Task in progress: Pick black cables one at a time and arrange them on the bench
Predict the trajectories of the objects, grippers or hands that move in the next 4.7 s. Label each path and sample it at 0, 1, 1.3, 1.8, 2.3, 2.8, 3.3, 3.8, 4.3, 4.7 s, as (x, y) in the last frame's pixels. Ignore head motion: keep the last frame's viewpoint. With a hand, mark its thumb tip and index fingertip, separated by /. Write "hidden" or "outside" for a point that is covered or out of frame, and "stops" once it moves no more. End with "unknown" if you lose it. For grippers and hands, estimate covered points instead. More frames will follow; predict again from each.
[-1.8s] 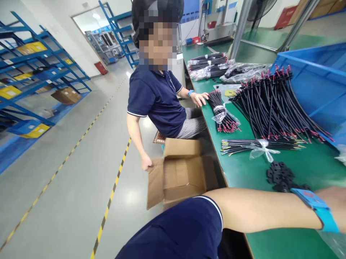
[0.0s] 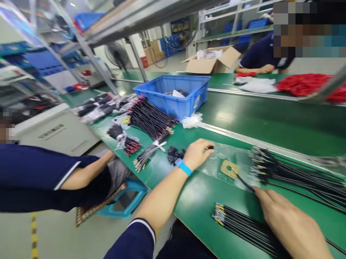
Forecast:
black cable with stripped ends: (250, 187) (265, 190) (262, 189) (264, 193) (297, 212) (267, 199) (292, 224) (287, 225) (318, 214) (322, 191)
small black grommet: (210, 147) (234, 166) (235, 168) (236, 173) (237, 172) (241, 182) (251, 196) (255, 202) (273, 189) (269, 177)
left hand: (214, 151)/(215, 148) (241, 171)/(231, 164) (242, 175)/(232, 166) (243, 180)/(231, 170) (246, 182)/(233, 171) (252, 196)/(237, 181) (263, 208)/(249, 195) (268, 214)/(252, 201) (236, 173)/(232, 158) (200, 145)/(199, 141)
right hand: (271, 205)/(255, 191) (285, 207)/(273, 191) (281, 207)/(270, 190) (283, 211)/(268, 194) (300, 222)/(277, 197) (289, 218)/(272, 204) (274, 209)/(262, 204) (269, 210)/(257, 207) (289, 203)/(280, 194) (285, 188)/(274, 178)

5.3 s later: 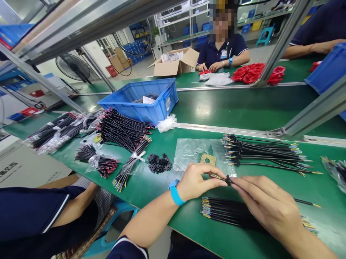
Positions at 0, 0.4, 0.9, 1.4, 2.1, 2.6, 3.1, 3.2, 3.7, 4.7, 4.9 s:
black cable with stripped ends: (259, 191) (271, 176) (267, 168) hidden hidden hidden hidden hidden hidden hidden hidden
black cable with stripped ends: hidden hidden hidden (243, 194) (255, 186) (246, 182) (259, 190) (260, 190) (262, 191) (253, 200) (253, 200)
small black grommet: (228, 181) (238, 169) (238, 167) hidden hidden hidden hidden hidden hidden hidden hidden
small black grommet: hidden hidden hidden hidden (189, 145) (208, 157) (209, 161) (210, 160) (214, 168) (225, 187) (225, 187)
left hand: (231, 184)/(225, 179) (206, 166)/(204, 157) (166, 157)/(167, 155) (171, 144)/(175, 139) (190, 150)/(190, 141) (206, 159)/(212, 153) (211, 163)/(214, 157) (212, 164)/(215, 158) (222, 174)/(220, 164) (234, 198)/(232, 182) (234, 198)/(233, 182)
right hand: (238, 183)/(232, 179) (248, 176)/(241, 171) (236, 193)/(234, 188) (230, 188)/(225, 187) (237, 176)/(223, 170) (239, 179)/(232, 166) (248, 182)/(233, 172) (249, 184)/(233, 173) (248, 186)/(237, 173) (236, 189)/(228, 189) (235, 190)/(228, 191)

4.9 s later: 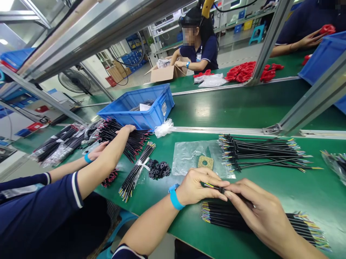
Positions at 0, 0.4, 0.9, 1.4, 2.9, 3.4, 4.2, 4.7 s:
black cable with stripped ends: (248, 202) (254, 193) (264, 165) (265, 167) hidden hidden hidden hidden
black cable with stripped ends: hidden hidden hidden hidden (254, 188) (221, 170) (232, 185) (241, 186)
small black grommet: (221, 190) (231, 183) (242, 163) (237, 168) hidden hidden hidden hidden
small black grommet: hidden hidden hidden hidden (189, 155) (197, 156) (203, 160) (206, 161)
left hand: (229, 201)/(229, 184) (212, 189)/(211, 163) (170, 169)/(167, 163) (168, 172)/(168, 167) (188, 158)/(188, 155) (197, 160)/(197, 155) (204, 163)/(205, 159) (205, 164)/(205, 160)
right hand: (231, 192)/(224, 193) (241, 186)/(235, 182) (250, 163)/(250, 153) (225, 210)/(223, 209) (234, 178)/(221, 173) (232, 177)/(219, 165) (238, 184)/(219, 170) (241, 188)/(222, 176)

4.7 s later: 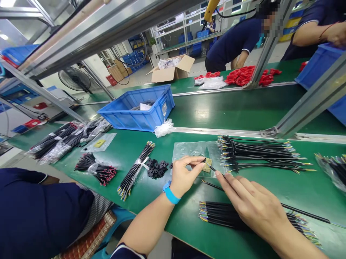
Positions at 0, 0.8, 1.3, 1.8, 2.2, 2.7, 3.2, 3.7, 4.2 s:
black cable with stripped ends: (238, 185) (252, 185) (256, 193) (245, 197) (246, 197) (263, 164) (263, 167) hidden hidden
black cable with stripped ends: (220, 188) (220, 188) (220, 188) (220, 188) (220, 188) (220, 188) (241, 197) (242, 185) (235, 175)
small black grommet: (204, 160) (213, 167) (216, 179) (223, 187) (223, 189) (238, 166) (235, 166) hidden hidden
small black grommet: hidden hidden hidden hidden hidden hidden (173, 165) (207, 173) (204, 165)
left hand: (204, 163)/(204, 160) (211, 168)/(211, 158) (221, 182)/(218, 175) (225, 192)/(225, 184) (227, 196)/(227, 187) (169, 155)/(167, 154) (172, 168)/(174, 165) (208, 177)/(208, 170) (204, 170)/(203, 166)
right hand: (238, 187)/(220, 175) (240, 181)/(228, 174) (235, 184)/(230, 181) (230, 188)/(225, 189) (228, 188)/(223, 193) (249, 168)/(243, 163) (227, 184)/(229, 180) (229, 179)/(225, 180) (221, 174)/(221, 171)

